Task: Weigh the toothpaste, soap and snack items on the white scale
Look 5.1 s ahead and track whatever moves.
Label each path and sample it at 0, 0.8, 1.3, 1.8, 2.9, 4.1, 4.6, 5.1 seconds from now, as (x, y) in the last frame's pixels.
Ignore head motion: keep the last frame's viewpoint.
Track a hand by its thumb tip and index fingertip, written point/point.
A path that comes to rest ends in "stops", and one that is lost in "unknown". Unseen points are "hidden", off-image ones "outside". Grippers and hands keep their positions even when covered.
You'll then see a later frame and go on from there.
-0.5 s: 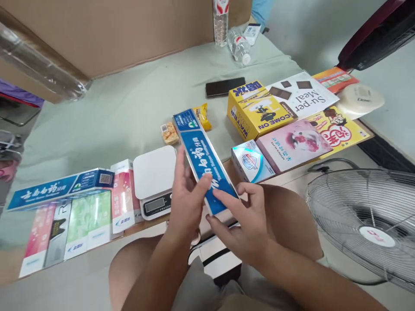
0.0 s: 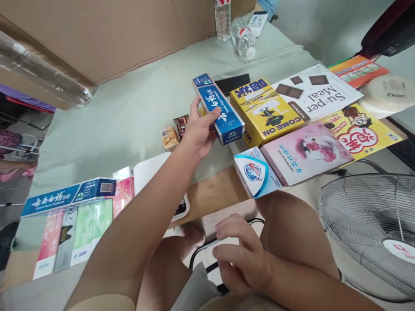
blue toothpaste box: (218, 108) (225, 122) (227, 122) (226, 129) stops
blue toothpaste box: (69, 196) (69, 196) (69, 196) (69, 196) (88, 192) (138, 176) hidden hidden
left hand: (220, 108)/(200, 94) (230, 141)/(228, 134) (237, 145)/(227, 135) (147, 225)/(118, 253) (57, 221)/(53, 223) (156, 170)/(112, 151) unknown
right hand: (229, 257)/(213, 260) (221, 256)/(211, 260) (226, 230)/(219, 211) (214, 217)/(206, 216) (130, 210)/(113, 186) (167, 217)/(151, 209) (201, 234)/(180, 236) (233, 200)/(228, 171)

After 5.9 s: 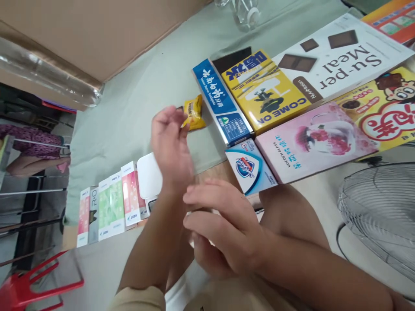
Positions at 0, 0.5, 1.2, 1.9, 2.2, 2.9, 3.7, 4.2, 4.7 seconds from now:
pink and white toothpaste box: (132, 194) (132, 194) (137, 197) (117, 204) (138, 194) (210, 164) (219, 160) (219, 160) (223, 161)
right hand: (201, 229)/(180, 227) (170, 230)/(156, 237) (145, 220)/(138, 220) (130, 237)/(127, 240) (159, 251)/(153, 255) (213, 212)/(203, 193) (202, 229)/(192, 207) (198, 229)/(189, 212) (194, 237)/(180, 226)

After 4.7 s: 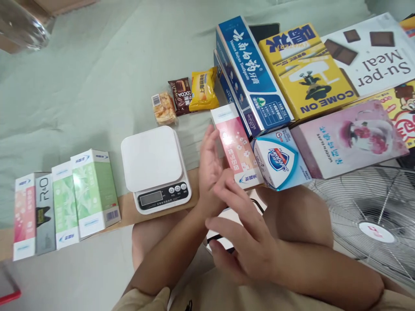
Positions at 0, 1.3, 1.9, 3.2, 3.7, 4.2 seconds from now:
green and white toothpaste box: (95, 193) (94, 195) (77, 187) (215, 147) (231, 148) (244, 149)
left hand: (236, 163)/(222, 130) (76, 210)/(93, 182) (66, 211)/(72, 186) (245, 166)/(215, 122) unknown
right hand: (219, 238)/(205, 226) (108, 232)/(93, 209) (127, 224)/(86, 228) (232, 244)/(212, 250) (237, 253)/(222, 252) (238, 261)/(217, 268)

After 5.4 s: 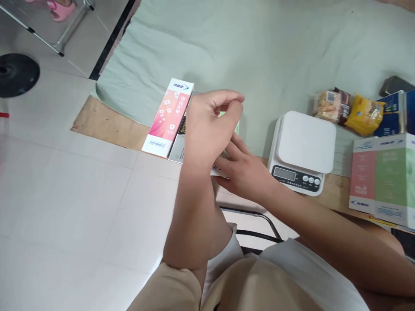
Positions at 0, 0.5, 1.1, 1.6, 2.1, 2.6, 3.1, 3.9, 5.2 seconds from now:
green and white toothpaste box: (228, 138) (251, 127) (332, 132) (328, 130) (367, 163) (365, 160) (383, 161) stops
pink and white toothpaste box: (168, 117) (168, 117) (168, 117) (168, 117) (168, 117) (168, 117) (168, 117) (170, 113) (330, 148)
left hand: (232, 105)/(246, 105) (255, 100)/(265, 90) (345, 127)/(336, 118) (345, 166)/(351, 115) (376, 197)/(387, 155) (357, 176)/(382, 152) (345, 113)/(383, 129) (133, 93)/(141, 107) (330, 145)/(322, 127)
right hand: (219, 170)/(202, 159) (248, 172)/(231, 165) (311, 173)/(311, 160) (345, 198)/(376, 176) (307, 253)/(316, 241) (330, 280)/(338, 254) (301, 216)/(304, 196) (180, 96)/(181, 78) (362, 115)/(352, 93)

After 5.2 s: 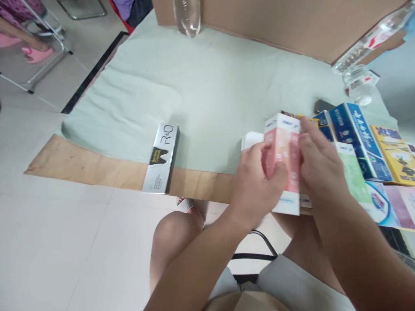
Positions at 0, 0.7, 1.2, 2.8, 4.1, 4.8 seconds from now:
pink and white toothpaste box: (283, 162) (277, 156) (280, 153) (329, 174) stops
silver and black R&O toothpaste box: (161, 157) (161, 157) (161, 157) (161, 157) (217, 129) (275, 153)
left hand: (280, 161)/(272, 146) (266, 148)/(256, 138) (284, 150)/(280, 139) (349, 173)/(356, 145) (193, 135)/(201, 148) (292, 155)/(276, 134)
right hand: (296, 135)/(288, 118) (299, 189)/(305, 158) (280, 196)/(279, 169) (339, 236)/(350, 241) (204, 192)/(204, 157) (297, 211)/(302, 197)

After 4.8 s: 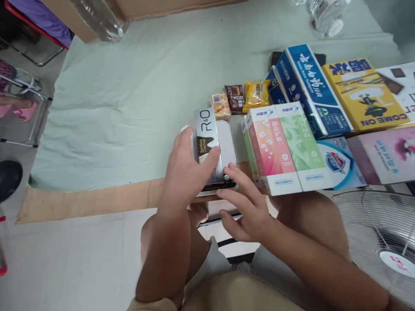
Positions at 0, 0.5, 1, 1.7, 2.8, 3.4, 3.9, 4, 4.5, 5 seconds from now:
silver and black R&O toothpaste box: (208, 147) (206, 138) (299, 122) (329, 136) (304, 166) (304, 166) (304, 166) (304, 166) hidden hidden
small clear-wrapped pastry snack: (220, 105) (220, 105) (220, 105) (220, 105) (220, 105) (214, 88) (195, 143) (198, 144) (79, 192) (32, 223)
left hand: (216, 147)/(201, 128) (226, 152)/(208, 112) (332, 144)/(310, 102) (333, 161)/(322, 131) (201, 118)/(217, 120) (171, 121)/(175, 126) (167, 133)/(167, 138) (164, 134)/(164, 139) outside outside
right hand: (224, 208)/(215, 196) (237, 215)/(228, 205) unknown

